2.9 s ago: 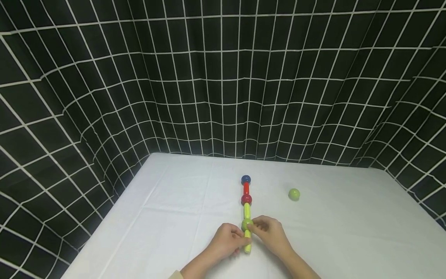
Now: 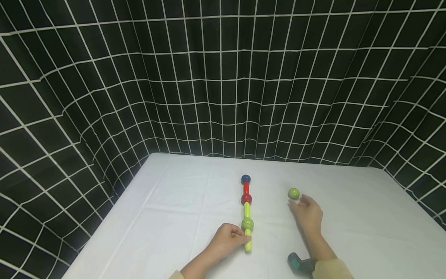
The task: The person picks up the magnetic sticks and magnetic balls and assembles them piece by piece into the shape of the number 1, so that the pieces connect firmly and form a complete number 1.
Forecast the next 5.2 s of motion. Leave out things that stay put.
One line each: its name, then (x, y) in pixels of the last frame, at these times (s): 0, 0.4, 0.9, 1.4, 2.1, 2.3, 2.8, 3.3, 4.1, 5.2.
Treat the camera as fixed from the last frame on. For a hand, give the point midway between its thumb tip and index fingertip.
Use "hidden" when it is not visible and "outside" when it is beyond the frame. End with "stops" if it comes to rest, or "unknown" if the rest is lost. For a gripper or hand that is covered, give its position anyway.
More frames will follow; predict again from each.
green magnetic ball: (294, 194) (294, 193) (294, 192) (293, 193) (289, 202) (287, 206) (282, 219) (277, 231) (257, 249) (248, 252)
right hand: (302, 198) (301, 193) (300, 192) (299, 193) (295, 201) (292, 205) (287, 219) (281, 230) (260, 250) (251, 253)

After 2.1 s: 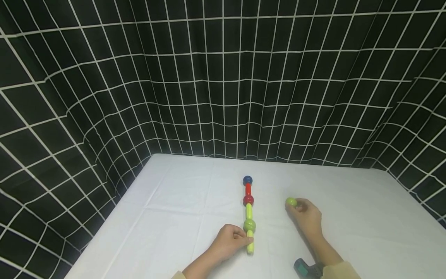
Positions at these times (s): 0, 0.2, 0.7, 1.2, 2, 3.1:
green magnetic ball: (291, 203) (289, 208) (284, 221) (279, 232) (259, 251) (250, 254)
right hand: (297, 203) (295, 206) (289, 221) (283, 232) (262, 251) (253, 254)

